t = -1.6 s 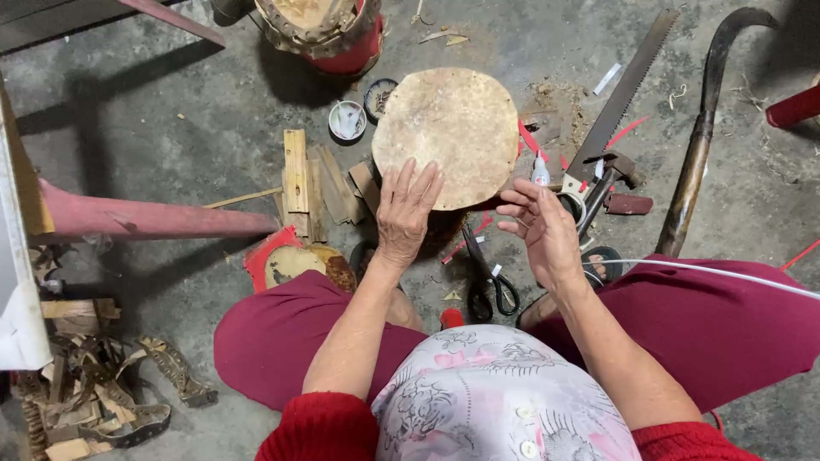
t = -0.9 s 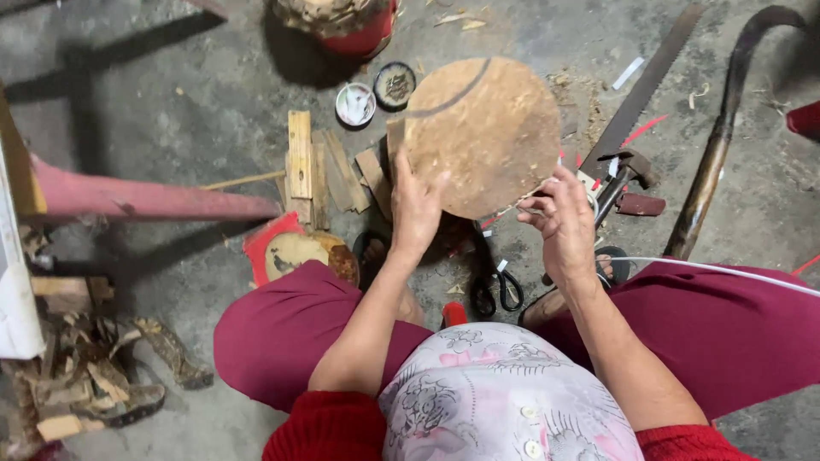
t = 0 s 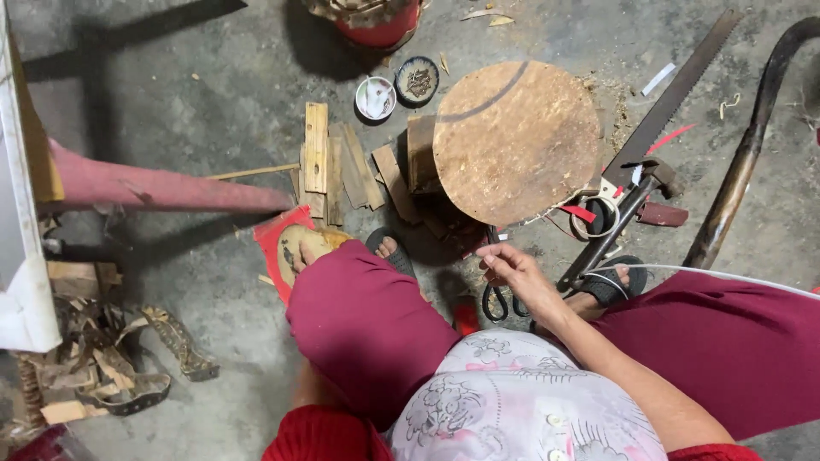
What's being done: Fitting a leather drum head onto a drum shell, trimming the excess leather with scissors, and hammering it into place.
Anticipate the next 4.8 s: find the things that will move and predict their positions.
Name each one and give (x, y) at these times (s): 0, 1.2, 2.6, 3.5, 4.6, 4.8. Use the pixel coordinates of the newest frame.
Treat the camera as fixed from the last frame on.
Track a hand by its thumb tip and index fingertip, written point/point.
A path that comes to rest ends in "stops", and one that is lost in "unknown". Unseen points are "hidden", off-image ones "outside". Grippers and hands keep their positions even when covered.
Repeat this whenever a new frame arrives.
large tan hide disc with dark curved line: (516, 142) (447, 236) (444, 243) (444, 243) hidden hidden
yellow hide disc with slit: (300, 251) (378, 138) (597, 146) (611, 144) (454, 250) (475, 250)
amber hide disc with dark brown stains: (333, 238) (333, 238) (333, 238) (297, 259) (470, 105) (484, 112)
left hand: (296, 235)/(283, 227) (292, 142)/(301, 139) (209, 263)/(200, 237) (291, 287)/(286, 287) (393, 121)/(395, 108) (410, 121)/(412, 111)
right hand: (490, 257)/(481, 252) (469, 247)/(477, 254) (602, 218)/(600, 202) (629, 209)/(622, 204) (481, 259)/(490, 236) (540, 210)/(525, 213)

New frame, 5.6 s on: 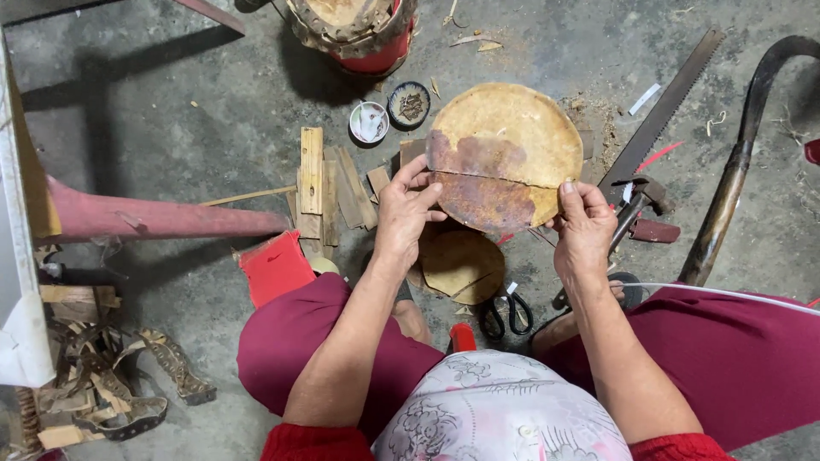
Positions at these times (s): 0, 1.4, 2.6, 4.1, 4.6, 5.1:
amber hide disc with dark brown stains: (505, 158) (502, 159) (502, 159) (460, 276) (455, 266) (444, 266)
left hand: (442, 184)/(428, 157) (430, 171)/(427, 173) (429, 170)/(425, 171) (309, 230)/(303, 212) (313, 223)/(308, 207) (298, 214)/(286, 185)
right hand: (568, 186)/(564, 189) (575, 185)/(571, 176) (575, 188)/(572, 178) (495, 273)/(498, 268) (498, 259)/(496, 255) (491, 260)/(490, 253)

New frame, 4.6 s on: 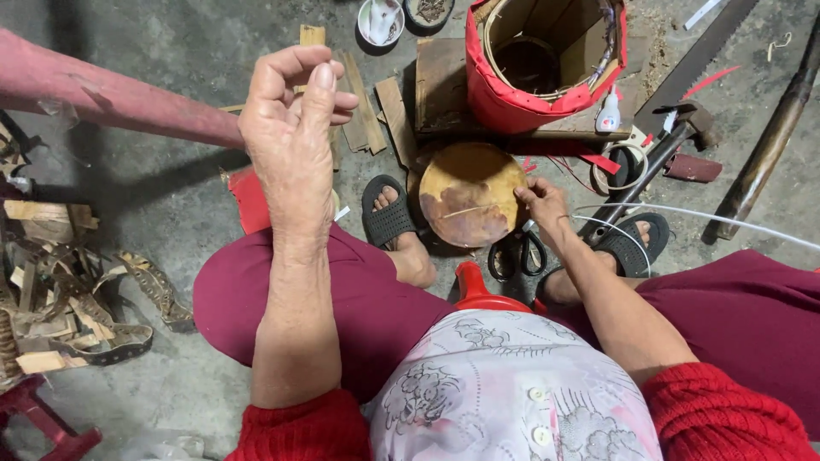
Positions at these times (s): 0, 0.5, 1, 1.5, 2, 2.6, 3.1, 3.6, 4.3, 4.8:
amber hide disc with dark brown stains: (473, 195) (465, 190) (460, 194) (457, 199) (468, 198) stops
open red wooden drum shell: (545, 58) (545, 58) (545, 58) (545, 58) (545, 58) (536, 40) (533, 26) (559, 8) (544, 44) (536, 46)
left hand: (327, 75)/(320, 55) (308, 61)/(291, 30) (291, 79)/(275, 45) (379, 57)/(359, 26) (447, 68)/(379, 27) (461, 60)/(443, 29) (433, 4)/outside (468, 1)/outside (501, 60)/(456, 46) (482, 49)/(456, 36)
right hand: (519, 191)/(518, 187) (514, 188)/(514, 181) (509, 197)/(507, 192) (496, 199)/(500, 191) (506, 203)/(509, 196) (530, 176)/(528, 177) (647, 16)/outside (616, 15)/outside outside outside

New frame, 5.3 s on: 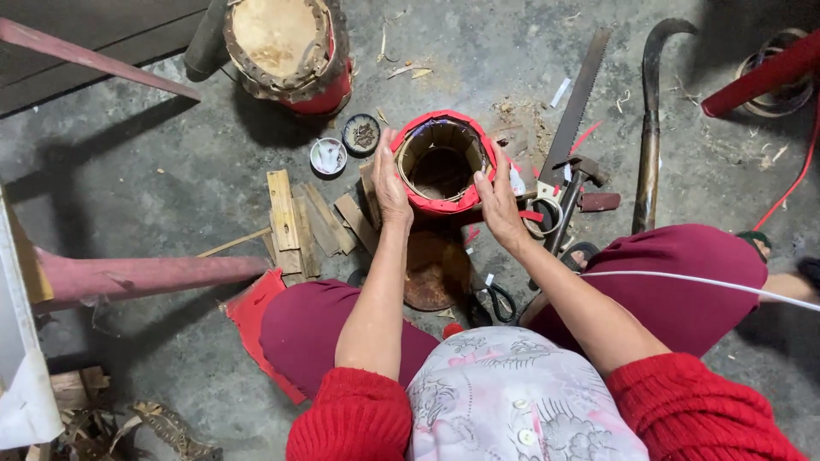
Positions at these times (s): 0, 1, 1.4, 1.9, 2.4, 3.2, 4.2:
open red wooden drum shell: (442, 161) (444, 174) (459, 176) stops
small pale leather drum head with brown back: hidden hidden hidden hidden hidden (605, 152) (666, 88)
left hand: (385, 149)/(387, 128) (390, 173)/(390, 154) (350, 196)/(323, 180) (453, 268)/(452, 246) (496, 288)/(492, 269) (493, 274)/(491, 254) (494, 227)/(500, 209)
right hand: (479, 173)/(492, 141) (483, 170)/(486, 140) (526, 177)/(544, 143) (451, 356)/(445, 338) (460, 323)/(461, 320) (818, 197)/outside (706, 69)/(722, 45)

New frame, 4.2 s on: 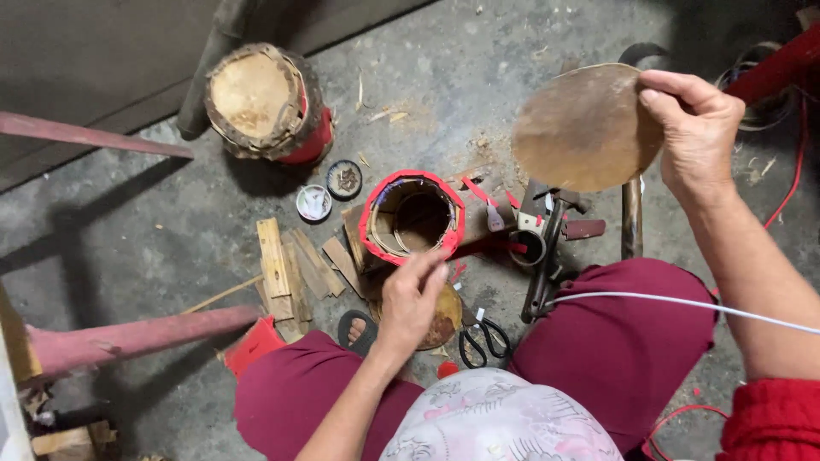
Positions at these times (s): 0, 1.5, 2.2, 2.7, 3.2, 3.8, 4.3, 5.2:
small pale leather drum head with brown back: (588, 128) (404, 225) (405, 212) (411, 211) (389, 188) (403, 205) (409, 207) (358, 200)
left hand: (445, 271)/(450, 252) (391, 268)/(401, 261) (361, 222)/(352, 206) (369, 221)/(361, 207) (334, 218)/(331, 205) (371, 236)/(339, 207) (375, 236)/(353, 211) (335, 222)/(341, 202)
right hand: (636, 99)/(646, 76) (478, 200)/(463, 176) (443, 186)/(445, 167) (448, 184)/(446, 166) (455, 168)/(450, 159) (455, 204)/(453, 170) (459, 205)/(451, 171) (473, 139)/(460, 137)

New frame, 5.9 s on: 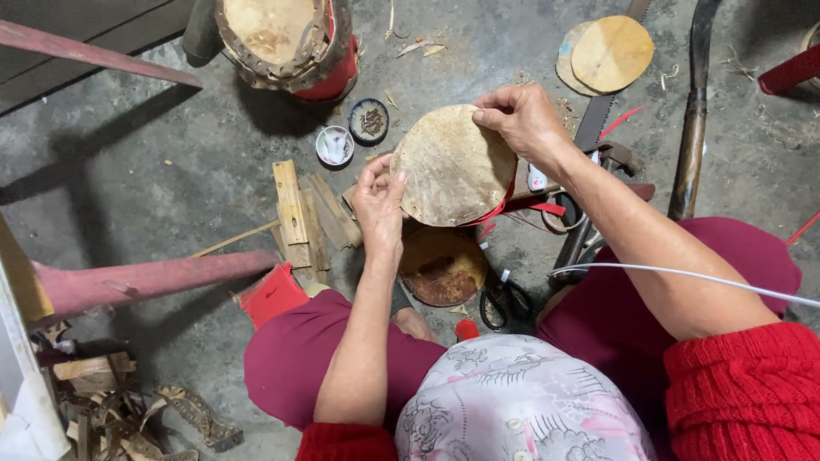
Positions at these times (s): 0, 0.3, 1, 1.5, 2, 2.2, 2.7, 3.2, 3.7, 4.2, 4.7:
small pale leather drum head with brown back: (454, 165) (453, 166) (459, 164) (458, 162) (459, 161) (458, 161) (459, 159) (457, 158) (457, 158) (428, 155) (447, 162)
left hand: (407, 178)/(393, 156) (406, 181)/(391, 162) (411, 179)/(399, 162) (410, 177)/(400, 161) (409, 174)/(399, 158) (415, 173)/(389, 150) (498, 197)/(476, 149) (494, 197)/(474, 147) (461, 181)/(414, 142) (379, 152)/(361, 122) (409, 149)/(400, 125)
right hand: (478, 117)/(473, 109) (472, 116)/(470, 111) (476, 112)/(475, 107) (477, 115)/(475, 109) (479, 108)/(480, 108) (479, 108)/(480, 105) (481, 104)/(480, 105) (481, 107)/(482, 106) (486, 115)/(482, 108) (465, 107)/(446, 91) (482, 113)/(474, 113)

